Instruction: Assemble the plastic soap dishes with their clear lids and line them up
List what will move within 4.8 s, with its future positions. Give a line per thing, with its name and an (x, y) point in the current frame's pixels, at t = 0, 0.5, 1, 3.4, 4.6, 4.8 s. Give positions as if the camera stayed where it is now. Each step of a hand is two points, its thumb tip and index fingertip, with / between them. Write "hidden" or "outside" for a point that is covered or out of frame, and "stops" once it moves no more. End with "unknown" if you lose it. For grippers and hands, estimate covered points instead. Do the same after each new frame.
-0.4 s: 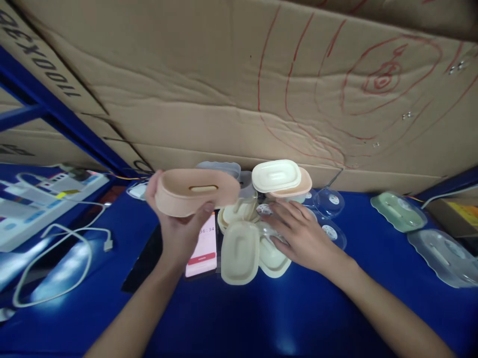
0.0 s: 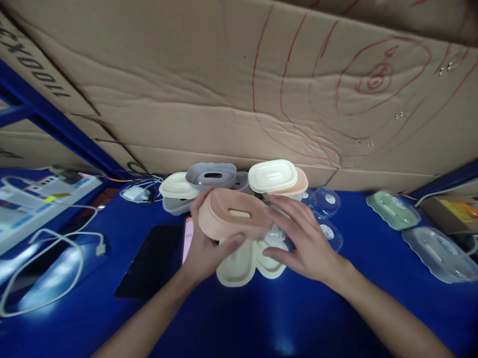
pink slotted soap dish: (235, 215) (265, 175) (234, 177) stops
cream soap dish tray: hidden (210, 205) (210, 205) (237, 213) stops
gray oval soap dish: (441, 255) (441, 255) (441, 255) hidden (317, 312) (316, 321)
left hand: (247, 237)/(211, 188) (224, 215)/(183, 184) (220, 220)/(187, 181) (148, 271)/(143, 262) (313, 344)/(321, 330) (324, 354)/(325, 343)
right hand: (263, 250)/(260, 210) (265, 197)/(256, 186) (234, 227)/(226, 214) unknown

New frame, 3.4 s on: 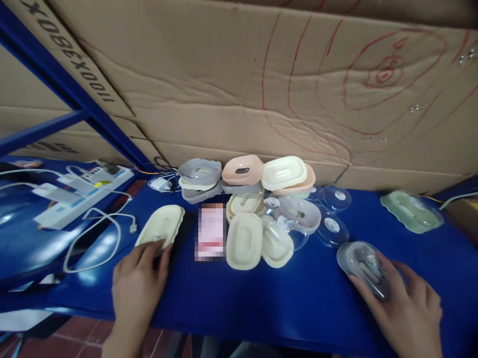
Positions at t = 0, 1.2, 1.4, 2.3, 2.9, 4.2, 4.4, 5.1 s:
gray oval soap dish: hidden (317, 299) (315, 305) (303, 268) (326, 241) (357, 206) stops
cream soap dish tray: hidden hidden hidden (344, 276) (387, 208) stops
green scalloped soap dish: (412, 211) (412, 211) (412, 211) (412, 211) (409, 210) (307, 254) (310, 250) (359, 213)
cream soap dish tray: hidden hidden hidden hidden hidden (310, 281) (285, 251) (319, 276)
clear lid with sticker: hidden (341, 236) (344, 234) (351, 241) stops
left hand: (169, 247)/(166, 240) (312, 329)/(321, 317) (322, 337)/(323, 328) (296, 292)/(296, 283) (326, 261)/(328, 262) (312, 256)/(316, 240) (314, 258)/(315, 232) (309, 272)/(310, 254)

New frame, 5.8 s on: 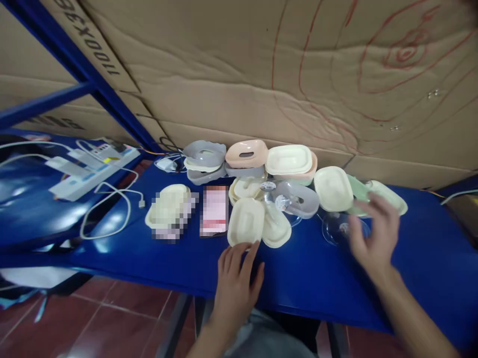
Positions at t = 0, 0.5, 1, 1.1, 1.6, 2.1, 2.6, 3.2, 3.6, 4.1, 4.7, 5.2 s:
cream soap dish tray: (246, 224) (253, 275) (271, 273) (271, 274) (275, 274) (281, 273) (259, 269) (278, 276) (276, 275) (277, 276) hidden hidden
gray slotted soap dish: (297, 199) (297, 199) (294, 199) (294, 200) (326, 216) (314, 242) (288, 272) (279, 278) (277, 276) (278, 279) (277, 278) (274, 273)
clear lid with sticker: hidden (282, 210) (282, 210) (282, 210) (282, 210) hidden hidden hidden (310, 223) (320, 261) (276, 280) (273, 273)
left hand: (256, 261)/(259, 244) (254, 293)/(249, 286) (259, 293)/(262, 280) (253, 287)/(256, 275) (255, 276)/(262, 257) (259, 286)/(267, 266) (263, 302)/(267, 273) (262, 295)/(264, 288) (259, 293)/(265, 277) (260, 293)/(267, 273) (259, 295)/(259, 255) (261, 293)/(261, 255)
right hand: (342, 220)/(346, 203) (302, 257)/(296, 241) (302, 217)/(303, 197) (303, 218)/(304, 197) (334, 249)/(338, 232) (325, 276)/(327, 264) (313, 307)/(300, 294) (298, 266)/(290, 246) (318, 239)/(319, 223) (318, 278)/(331, 255) (293, 312)/(285, 284) (282, 311)/(275, 275)

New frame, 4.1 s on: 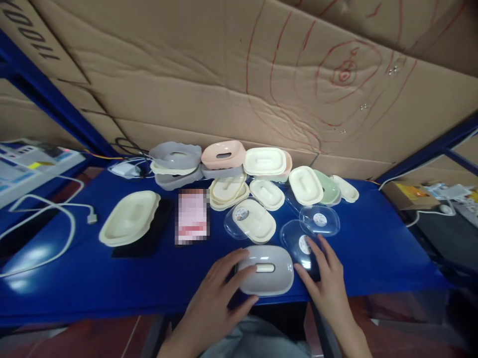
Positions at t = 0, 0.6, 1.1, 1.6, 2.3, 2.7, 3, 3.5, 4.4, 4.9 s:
green scalloped soap dish: (328, 189) (328, 189) (328, 189) (328, 189) (328, 189) (328, 189) (328, 189) (326, 182) (322, 221) (300, 251)
cream soap dish tray: (254, 220) (254, 220) (254, 220) (254, 220) (254, 220) (254, 220) (254, 220) (254, 220) (254, 220) (261, 243)
gray slotted soap dish: (265, 271) (263, 270) (260, 266) (261, 268) (264, 267) (333, 275) (376, 248) (370, 221) stops
clear lid with sticker: (301, 246) (264, 269) (260, 264) (263, 266) (265, 265) (334, 273) (377, 246) (372, 219) stops
left hand: (249, 289)/(255, 267) (248, 292)/(245, 251) (250, 289)/(247, 250) (246, 286)/(246, 252) (249, 288)/(251, 254) (249, 285)/(256, 257) (250, 283)/(258, 265) (248, 284)/(257, 268) (250, 276)/(258, 254) (264, 279)/(276, 262)
right hand: (301, 262)/(309, 239) (282, 299)/(272, 273) (272, 301)/(262, 268) (269, 303)/(261, 267) (274, 296)/(264, 267) (343, 297)/(345, 271) (374, 265)/(387, 246) (321, 202)/(319, 192) (334, 248)/(331, 239) (309, 278)/(303, 271)

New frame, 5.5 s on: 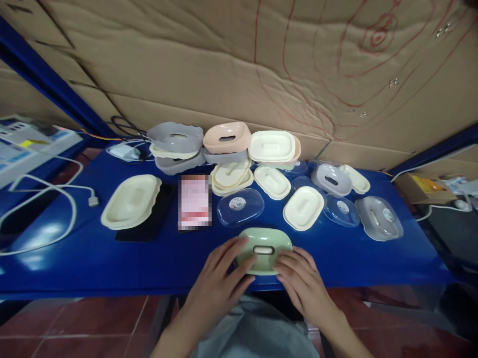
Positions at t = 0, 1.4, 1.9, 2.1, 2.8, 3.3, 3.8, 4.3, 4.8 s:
pink slotted soap dish: (227, 137) (227, 137) (227, 137) (227, 137) (227, 137) (227, 137) (226, 138) (258, 220) (255, 246)
green scalloped soap dish: (264, 251) (270, 249) (277, 268) (324, 264) (373, 235) (380, 238) stops
cream soap dish tray: (303, 208) (303, 208) (303, 208) (303, 208) (289, 234) (266, 247) (258, 249) (242, 245) (250, 246)
clear lid with sticker: (240, 207) (269, 246) (277, 265) (327, 261) (378, 234) (384, 235) stops
left hand: (247, 272)/(254, 257) (263, 274)/(277, 256) (262, 288)/(272, 253) (261, 280)/(271, 247) (264, 261)/(266, 243) (243, 267)/(238, 265) (236, 266)/(243, 256) (234, 260)/(228, 227) (241, 268)/(246, 250)
right hand: (281, 277)/(272, 269) (287, 269)/(282, 248) (290, 289)/(289, 258) (332, 286)/(341, 260) (356, 240)/(383, 225) (279, 187)/(274, 167) (242, 156)/(234, 141) (283, 246)/(274, 232) (275, 268)/(259, 260)

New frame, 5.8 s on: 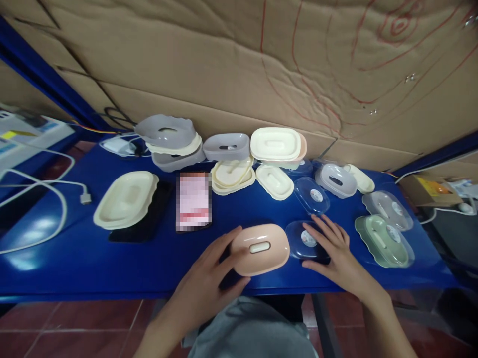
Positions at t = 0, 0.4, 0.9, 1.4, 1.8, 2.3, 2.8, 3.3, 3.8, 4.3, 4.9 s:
pink slotted soap dish: (260, 249) (260, 251) (255, 255) (260, 253) (260, 253) (249, 239) (239, 210) stops
gray oval soap dish: (335, 180) (335, 180) (335, 180) (335, 180) (335, 180) (335, 180) (334, 185) (316, 213) (320, 211) (290, 243) (280, 244)
small cream soap dish tray: (274, 181) (274, 181) (274, 181) (274, 181) (274, 181) (274, 181) (274, 181) (274, 181) (299, 225) (290, 242) (278, 244)
clear lid with sticker: (305, 240) (270, 259) (258, 253) (261, 251) (262, 251) (250, 237) (238, 208) stops
clear lid with sticker: (312, 195) (312, 195) (312, 195) (312, 195) (312, 195) (311, 196) (320, 211) stops
left hand: (241, 273)/(249, 250) (242, 276)/(239, 234) (243, 276)/(244, 236) (242, 275)/(246, 237) (241, 273)/(247, 238) (237, 258)/(239, 238) (280, 259)/(302, 242) (285, 228)/(294, 207) (296, 259)/(316, 250) (274, 261)/(289, 249) (264, 268)/(272, 251)
right hand: (304, 258)/(304, 226) (273, 283)/(269, 247) (256, 280)/(248, 248) (261, 280)/(252, 245) (259, 282)/(254, 245) (307, 219)/(308, 198) (334, 199)/(332, 190) (315, 236)/(311, 222) (324, 239)/(321, 224) (300, 270)/(289, 259) (296, 273)/(281, 261)

